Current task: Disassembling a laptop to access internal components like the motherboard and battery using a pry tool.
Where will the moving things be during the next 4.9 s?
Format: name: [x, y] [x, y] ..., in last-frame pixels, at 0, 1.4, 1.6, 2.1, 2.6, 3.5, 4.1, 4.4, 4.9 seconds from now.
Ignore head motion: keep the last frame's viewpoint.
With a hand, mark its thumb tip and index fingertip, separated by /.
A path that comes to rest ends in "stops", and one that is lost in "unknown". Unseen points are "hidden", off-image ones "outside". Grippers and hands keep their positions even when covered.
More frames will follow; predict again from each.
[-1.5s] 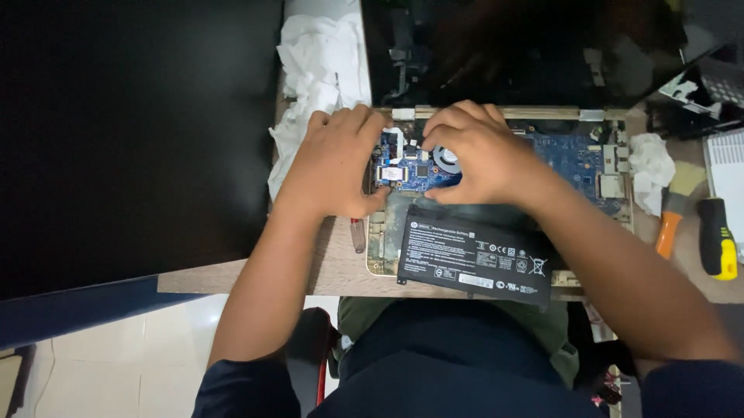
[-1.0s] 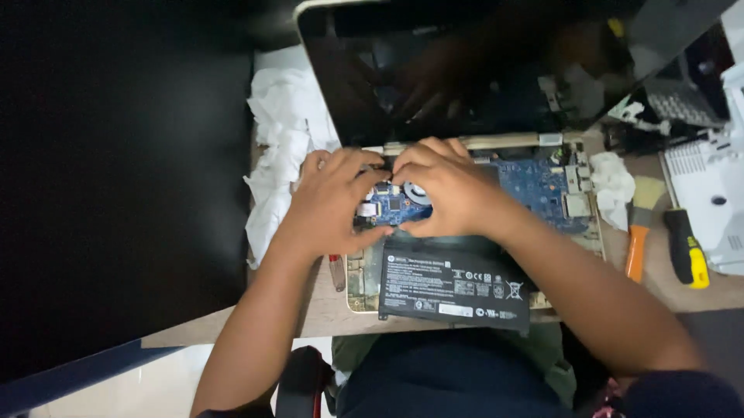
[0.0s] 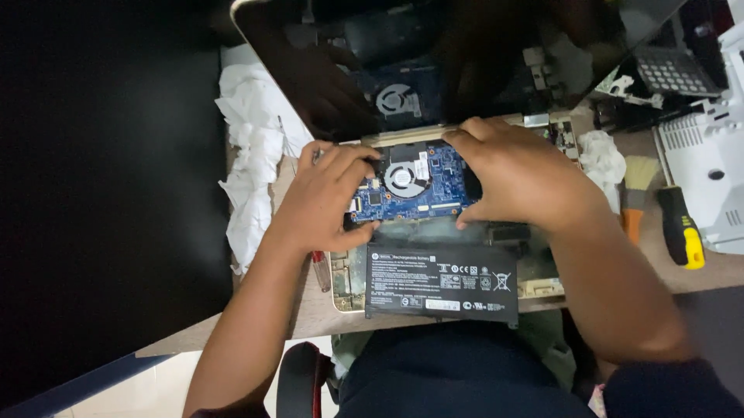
right hand: [463, 231]/[456, 144] [467, 151]/[472, 151] [469, 153]/[472, 153] [474, 157]/[464, 148] [471, 157]/[467, 154] [494, 164]/[451, 136] [496, 140]/[454, 135] [503, 146]/[453, 136] [496, 134]/[463, 130]

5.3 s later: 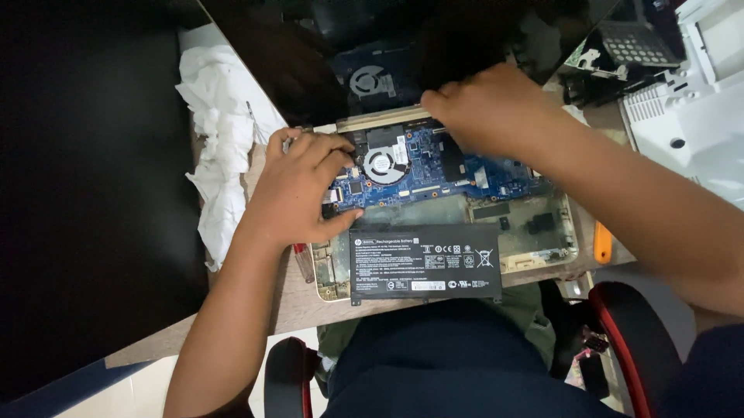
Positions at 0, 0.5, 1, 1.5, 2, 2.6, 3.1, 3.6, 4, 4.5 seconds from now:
left hand: [359, 213]/[351, 164] [361, 209]/[349, 160] [364, 208]/[351, 164] [371, 202]/[353, 164] [374, 200]/[354, 161] [381, 193]/[356, 153] [437, 215]/[407, 157] [487, 200]/[488, 122] [477, 195]/[483, 135] [475, 186]/[478, 176]
right hand: [468, 112]/[439, 101] [460, 118]/[456, 97] [459, 201]/[440, 132] [459, 197]/[443, 132] [495, 203]/[502, 152] [561, 190]/[547, 177] [554, 182]/[552, 182] [553, 180]/[555, 187] [545, 192]/[550, 174] [523, 182]/[522, 173]

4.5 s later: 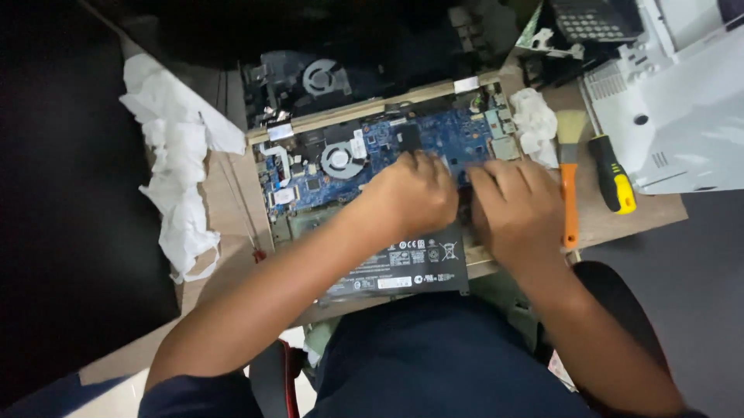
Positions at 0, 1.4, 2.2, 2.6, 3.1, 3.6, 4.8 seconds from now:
left hand: [433, 183]/[435, 172] [339, 204]/[316, 168] [334, 201]/[316, 166] [338, 207]/[318, 166] stops
right hand: [475, 178]/[475, 168] [476, 178]/[478, 193] [498, 177]/[505, 164] [513, 177]/[508, 159] [508, 181]/[502, 156] [449, 200]/[441, 111] [448, 206]/[431, 111]

